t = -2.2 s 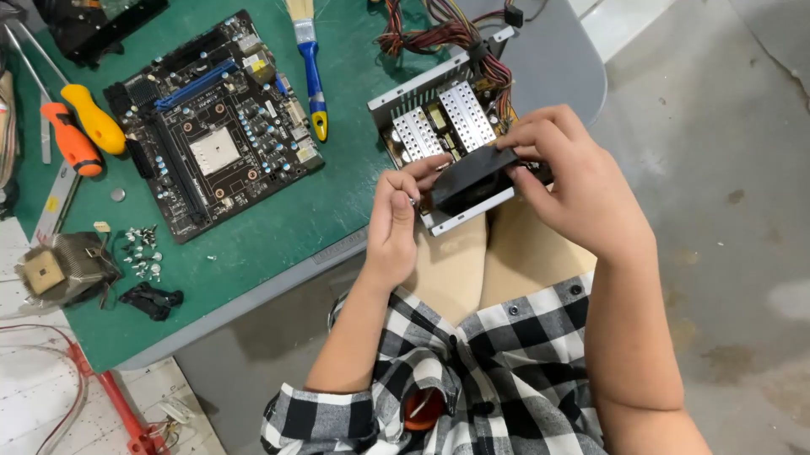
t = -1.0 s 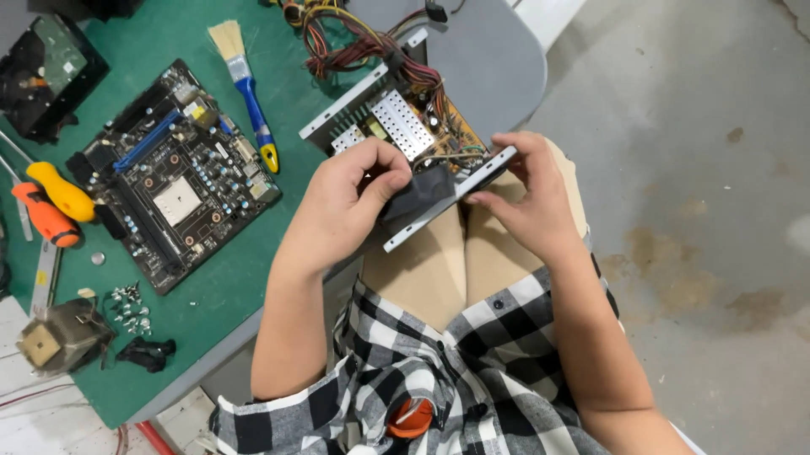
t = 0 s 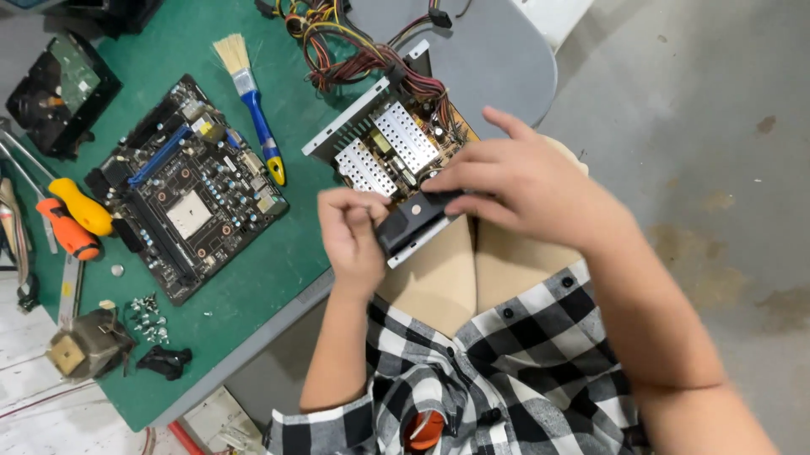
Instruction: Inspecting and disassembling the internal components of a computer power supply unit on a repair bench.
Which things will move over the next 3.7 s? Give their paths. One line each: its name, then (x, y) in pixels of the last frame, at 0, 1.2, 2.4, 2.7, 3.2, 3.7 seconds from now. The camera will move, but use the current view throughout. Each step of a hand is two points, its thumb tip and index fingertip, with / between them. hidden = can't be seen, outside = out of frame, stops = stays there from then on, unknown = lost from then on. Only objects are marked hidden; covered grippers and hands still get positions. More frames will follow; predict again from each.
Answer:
open power supply unit with cables: (395, 164) (400, 167) (395, 155) (396, 147) stops
black cooling fan: (415, 217) (415, 223) (397, 198) (391, 170) (405, 173) (421, 196)
small silver screw: hidden hidden (332, 176) (295, 146) (317, 150) (353, 179)
left hand: (354, 213)/(368, 202) (378, 263)/(389, 256) (325, 162)/(343, 178) (295, 137)/(303, 148) (311, 137)/(328, 149) (345, 166)/(362, 179)
right hand: (449, 206)/(431, 187) (474, 215)/(432, 204) (457, 163)/(442, 149) (445, 136)/(432, 115) (455, 141)/(441, 124) (465, 166)/(457, 154)

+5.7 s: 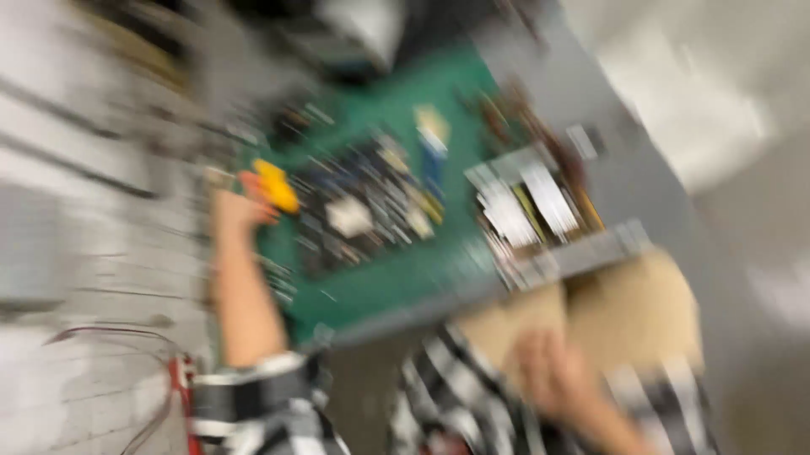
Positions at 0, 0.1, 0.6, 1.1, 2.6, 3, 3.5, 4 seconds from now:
orange-handled screwdriver: (257, 193) (243, 192) (192, 210) (358, 278) (514, 319) (506, 349) (476, 351) (512, 334)
left hand: (225, 184)/(260, 193) (250, 175)/(249, 201) (198, 207)/(207, 214) (340, 281)/(351, 263) (489, 361)/(492, 351) (492, 397)/(497, 379) (456, 379)/(453, 364) (509, 363)/(496, 334)
right hand: (534, 369)/(523, 366) (637, 347)/(618, 350) (544, 382)/(552, 377) (581, 388)/(586, 390) outside/(481, 430) (518, 420)/(522, 414) (461, 386)/(467, 380) (510, 374)/(498, 328)

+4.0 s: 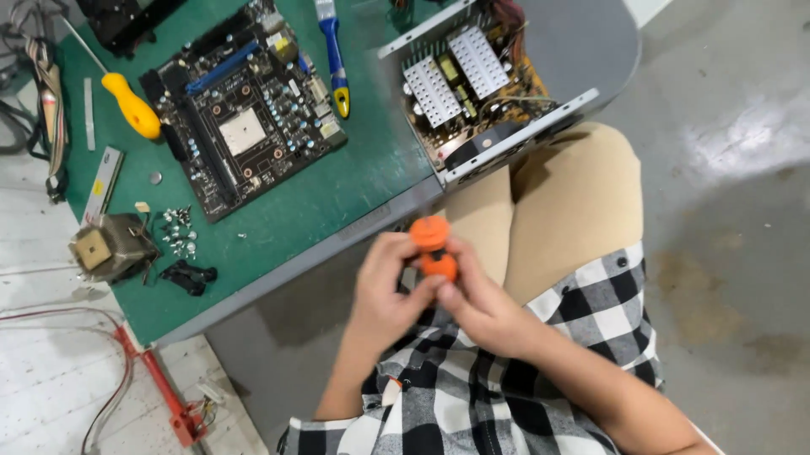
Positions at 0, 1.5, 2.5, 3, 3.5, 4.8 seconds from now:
orange-handled screwdriver: (434, 249) (516, 252) (550, 257) (563, 262) (579, 252) (624, 279)
small silver screw: hidden hidden (381, 202) (396, 230) hidden (469, 168)
left hand: (444, 276)/(428, 246) (366, 176)/(378, 176) (372, 193)/(377, 200) (392, 222)/(393, 232) (403, 238)/(392, 254) (428, 166)/(444, 146)
right hand: (448, 286)/(432, 236) (516, 261)/(502, 242) (545, 267)/(539, 241) (557, 272)/(548, 248) (580, 256)/(579, 241) (619, 287)/(614, 273)

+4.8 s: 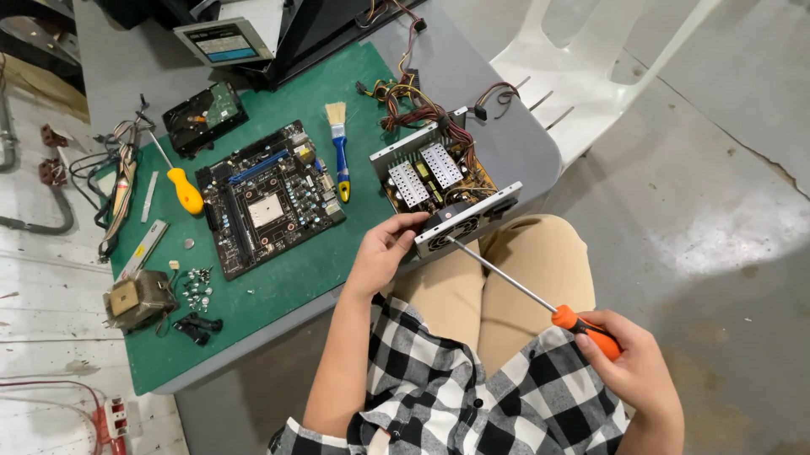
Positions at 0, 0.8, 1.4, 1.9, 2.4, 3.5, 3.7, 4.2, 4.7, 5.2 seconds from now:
black cooling fan: (447, 215) (449, 212) (453, 212) (448, 189) stops
orange-handled screwdriver: (583, 330) (565, 337) (549, 369) (536, 343) (520, 355) (522, 368) (518, 371) (514, 361) (516, 362) (539, 358)
left hand: (414, 229)/(427, 216) (415, 232)/(426, 231) (433, 240)/(430, 228) (425, 208)/(428, 200) (423, 208)/(428, 201) (422, 208)/(427, 201) (418, 205)/(424, 200) (419, 207)/(424, 201) (419, 210)/(427, 203) (425, 211)/(428, 202)
right hand: (579, 336)/(575, 327) (563, 340)/(560, 337) (571, 369)/(557, 350) (518, 364)/(544, 332) (532, 342)/(511, 337) (513, 366)/(508, 360) (521, 351)/(488, 350) (516, 336)/(489, 356) (503, 371)/(504, 352) (527, 369)/(531, 343)

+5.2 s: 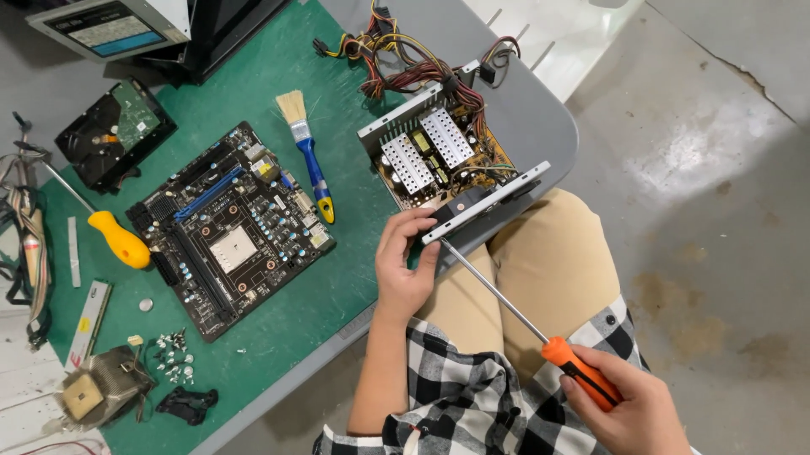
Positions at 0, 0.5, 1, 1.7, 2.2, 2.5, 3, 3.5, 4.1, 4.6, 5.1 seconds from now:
black cooling fan: (457, 206) (457, 205) (459, 206) (455, 208) (441, 208) (444, 205) (445, 206) (452, 207) (478, 203) stops
orange-handled screwdriver: (578, 370) (562, 381) (571, 366) (585, 220) (559, 189) stops
left hand: (436, 241)/(434, 224) (436, 237)/(431, 237) (436, 240)/(433, 232) (475, 250)/(467, 184) (427, 280)/(410, 245) (432, 283)/(405, 238) (432, 286)/(405, 233) (470, 252)/(435, 213) (513, 227)/(505, 179) (514, 215)/(501, 192) (511, 209)/(494, 197)
right hand: (568, 385)/(567, 353) (550, 392)/(558, 362) (559, 378)/(544, 354) (553, 222)/(562, 203) (518, 200)/(544, 196) (522, 194)/(544, 191) (524, 191)/(544, 195) (529, 191)/(548, 191) (527, 193)/(545, 192) (526, 191)/(545, 191) (533, 190)/(549, 188)

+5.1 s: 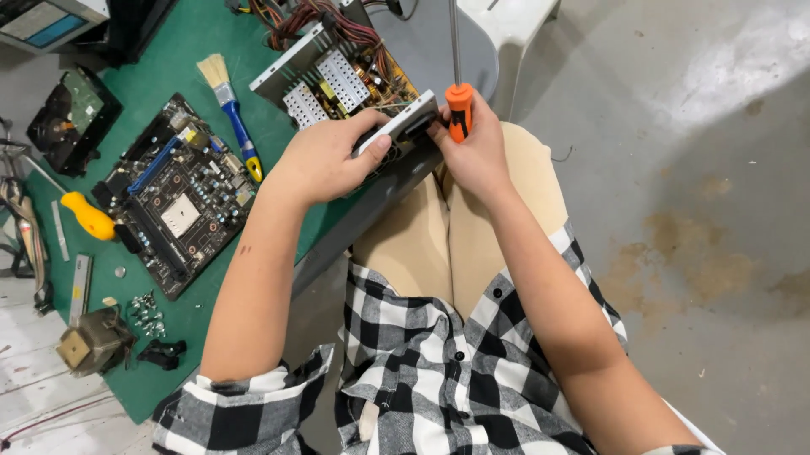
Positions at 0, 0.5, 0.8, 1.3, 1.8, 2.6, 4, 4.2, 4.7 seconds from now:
open power supply unit with cables: (344, 106) (342, 100) (333, 117) (333, 117) (333, 117) (333, 117) (333, 117) (333, 117) (326, 111)
black cooling fan: (366, 138) (338, 155) (318, 167) (318, 167) (318, 167) (318, 167) hidden hidden hidden
orange-handled screwdriver: (458, 111) (459, 111) (474, 132) (485, 209) (426, 303) (423, 309) (456, 274) (514, 273) (521, 259)
small silver screw: hidden hidden hidden hidden hidden (221, 342) (310, 271) (389, 222) (402, 171)
left hand: (387, 139)/(388, 131) (394, 143)/(389, 133) (281, 226)/(269, 189) (176, 319)/(181, 308) (181, 347)/(202, 350) (205, 343)/(228, 351) (268, 301)/(260, 260) (355, 185)/(328, 125) (397, 147)/(373, 122)
right hand: (429, 120)/(445, 114) (429, 126)/(442, 95) (448, 131)/(463, 116) (461, 200)/(475, 198) (419, 322)/(407, 291) (420, 326)/(404, 298) (452, 285)/(444, 267) (494, 294)/(497, 263) (500, 275)/(505, 249)

